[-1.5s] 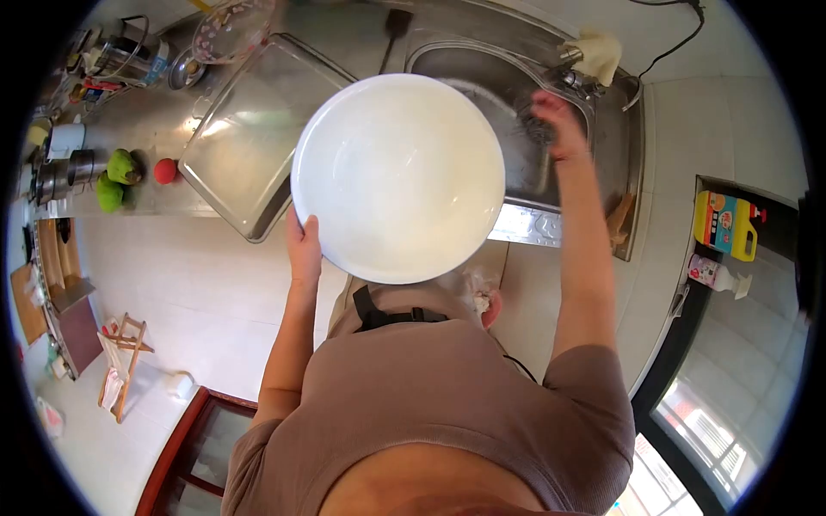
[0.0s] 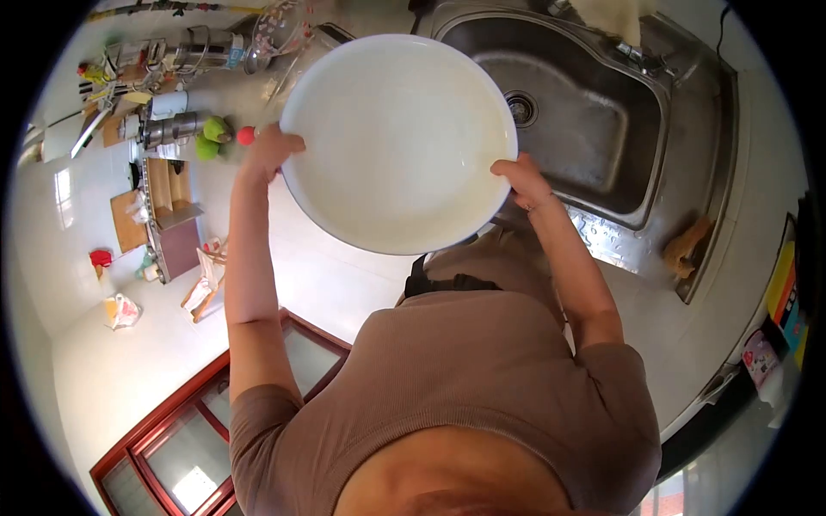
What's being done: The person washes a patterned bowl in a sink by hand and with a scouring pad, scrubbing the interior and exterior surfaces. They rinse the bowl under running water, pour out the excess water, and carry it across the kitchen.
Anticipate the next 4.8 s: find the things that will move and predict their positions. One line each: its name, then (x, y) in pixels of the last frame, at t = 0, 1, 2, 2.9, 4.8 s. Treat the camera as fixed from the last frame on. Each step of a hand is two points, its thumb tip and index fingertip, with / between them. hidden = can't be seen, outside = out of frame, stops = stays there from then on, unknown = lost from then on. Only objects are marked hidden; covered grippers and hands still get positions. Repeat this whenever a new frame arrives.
large white bowl with blue patterned exterior: (398, 144) (375, 35) (378, 42) (387, 49) (359, 50)
left hand: (304, 141)/(293, 136) outside unknown
right hand: (493, 163)/(485, 157) (423, 115)/(404, 101) (398, 116)/(376, 97) (400, 121)/(377, 104) (406, 134)/(385, 116)

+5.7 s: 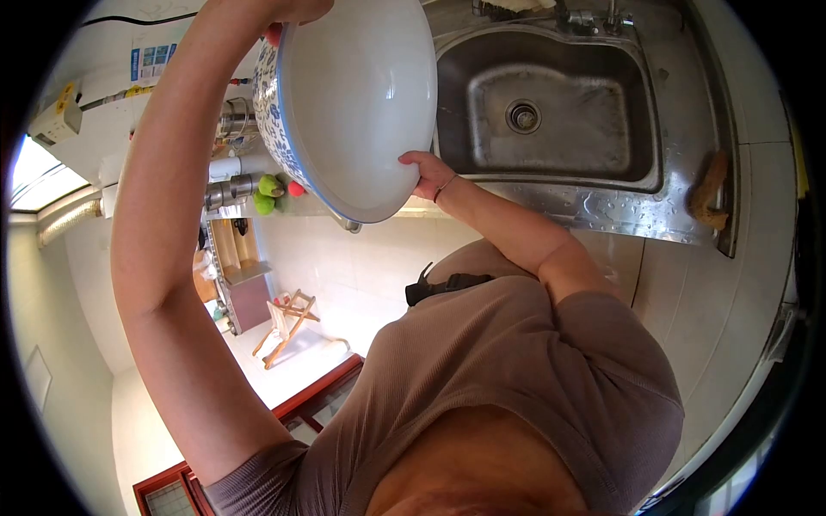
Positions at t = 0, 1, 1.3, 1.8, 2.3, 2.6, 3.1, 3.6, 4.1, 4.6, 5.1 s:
large white bowl with blue patterned exterior: (348, 103) (363, 108) (366, 110) (303, 204) (268, 237) (251, 256) (240, 272) (234, 269) (224, 239) (224, 217) (228, 205)

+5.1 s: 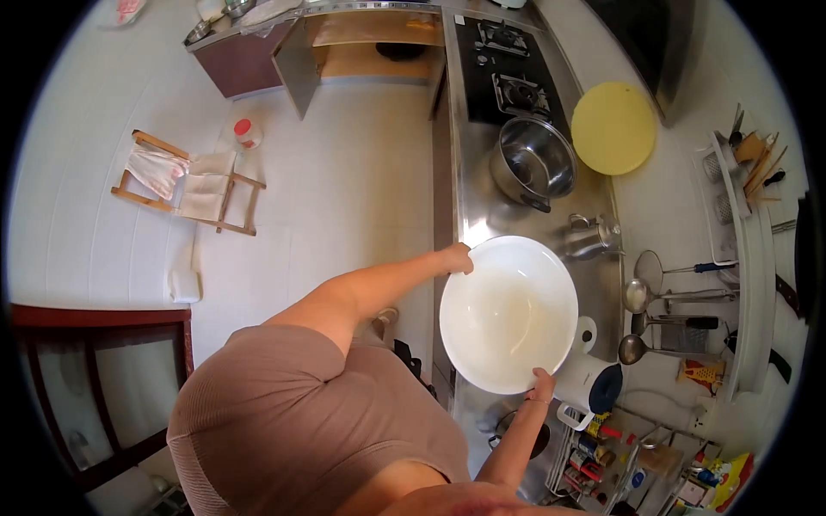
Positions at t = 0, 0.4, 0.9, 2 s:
large white bowl with blue patterned exterior: (508, 315) (515, 310) (515, 308) (509, 370)
left hand: (467, 270)/(468, 260) (478, 265)/(479, 257) (482, 255)/(474, 240) (500, 419)/(496, 432)
right hand: (536, 365)/(538, 365) (540, 359)/(539, 358) (536, 373)/(549, 365) (485, 430)/(472, 431)

